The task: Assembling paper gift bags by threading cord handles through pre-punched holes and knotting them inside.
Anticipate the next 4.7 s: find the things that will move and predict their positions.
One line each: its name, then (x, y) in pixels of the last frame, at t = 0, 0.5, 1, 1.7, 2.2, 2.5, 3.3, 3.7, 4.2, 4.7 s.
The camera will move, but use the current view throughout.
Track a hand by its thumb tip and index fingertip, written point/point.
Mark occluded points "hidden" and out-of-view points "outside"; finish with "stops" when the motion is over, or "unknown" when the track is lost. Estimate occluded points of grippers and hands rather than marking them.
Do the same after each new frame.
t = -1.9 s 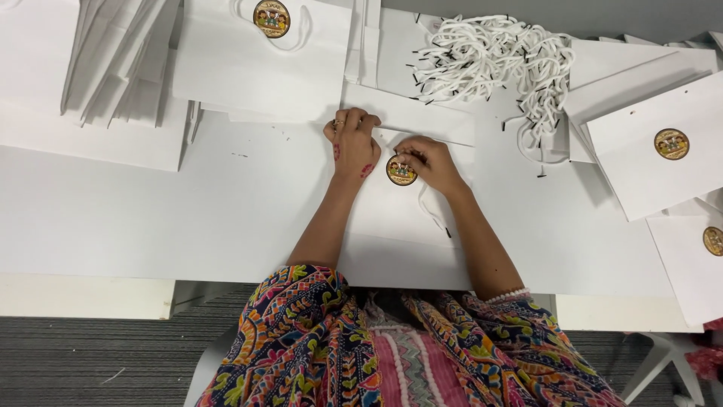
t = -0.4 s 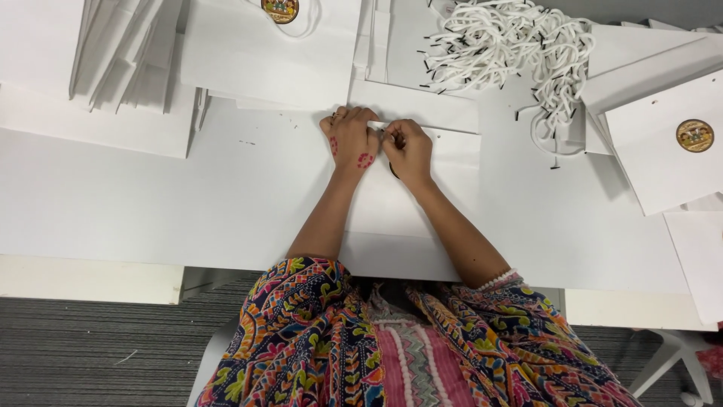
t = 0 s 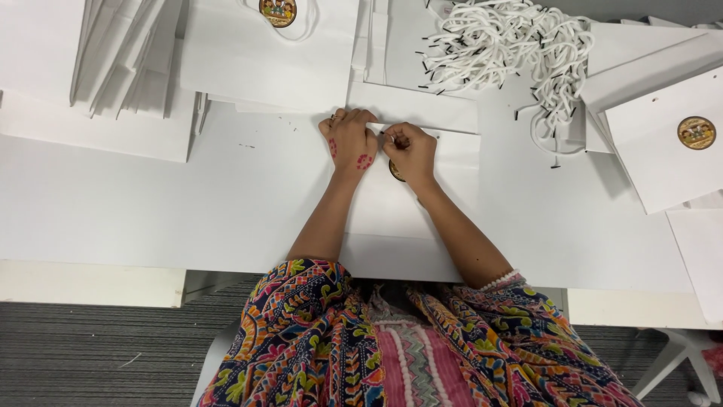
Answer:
white cord handle with black tips: (413, 181) hidden hidden (399, 141) hidden hidden (425, 181) (421, 183) (419, 175) (427, 132)
left hand: (362, 134)/(373, 126) (364, 134)/(373, 127) (364, 134)/(374, 128) (366, 131)/(370, 136) (377, 139)/(372, 132) (381, 139)/(376, 132) (374, 144)/(375, 131) (376, 133)/(373, 129) (377, 137)/(385, 114) (388, 126)/(377, 149)
right hand: (388, 139)/(389, 134) (381, 137)/(385, 128) (382, 138)/(384, 134) (381, 138)/(380, 128) (384, 135)/(384, 129) (389, 133)/(387, 125) (399, 125)/(401, 119) (390, 145)/(392, 141) (412, 126)/(406, 138) (475, 97)/(468, 122)

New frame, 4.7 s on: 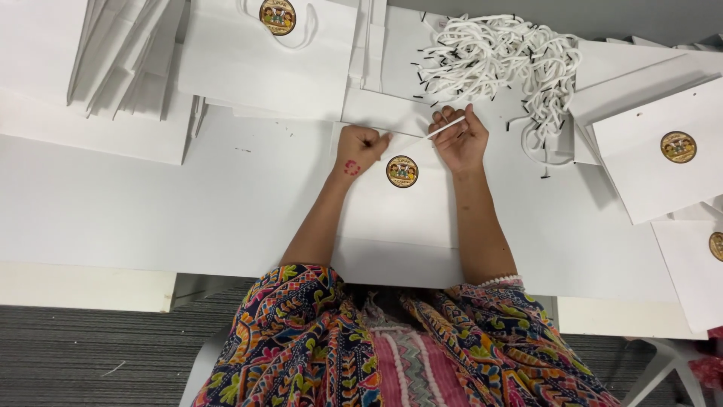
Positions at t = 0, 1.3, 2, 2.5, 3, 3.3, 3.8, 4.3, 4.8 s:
white cord handle with black tips: (425, 138) (415, 216) (422, 197) stops
left hand: (386, 132)/(375, 154) (428, 198)/(416, 133) (427, 196)/(418, 132) (426, 196)/(419, 131) stops
right hand: (472, 105)/(465, 129) (443, 207)/(453, 194) (444, 167)/(444, 157) (436, 152)/(442, 145) (435, 148)/(445, 145) (439, 149)/(445, 138) (440, 144)/(444, 142) (442, 142)/(443, 135) (438, 148)/(453, 140)

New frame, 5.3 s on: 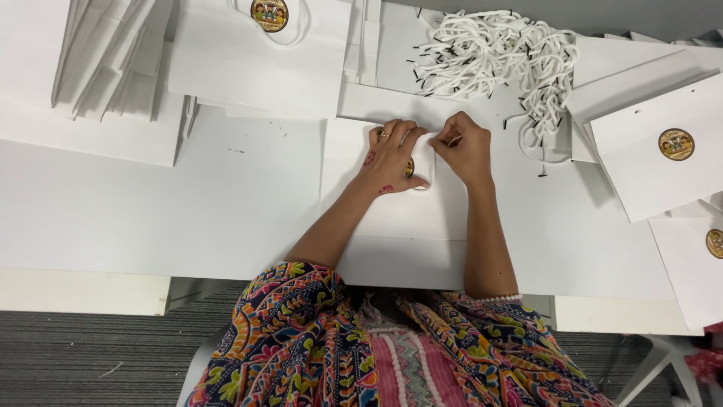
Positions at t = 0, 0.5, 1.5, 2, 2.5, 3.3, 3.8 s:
white cord handle with black tips: hidden hidden hidden hidden (435, 92) (431, 132) (433, 124)
left hand: (425, 192)/(426, 132) (425, 184)/(427, 137) (427, 188)/(428, 135) (421, 162)/(392, 126) (419, 164)/(400, 124) (403, 149)/(406, 141) (407, 155)/(415, 146)
right hand: (431, 141)/(450, 134) (431, 147)/(433, 136) (447, 162)/(451, 160) (451, 150)/(459, 150) (434, 105)/(433, 99) (433, 124)/(433, 124) (432, 116)/(432, 117)

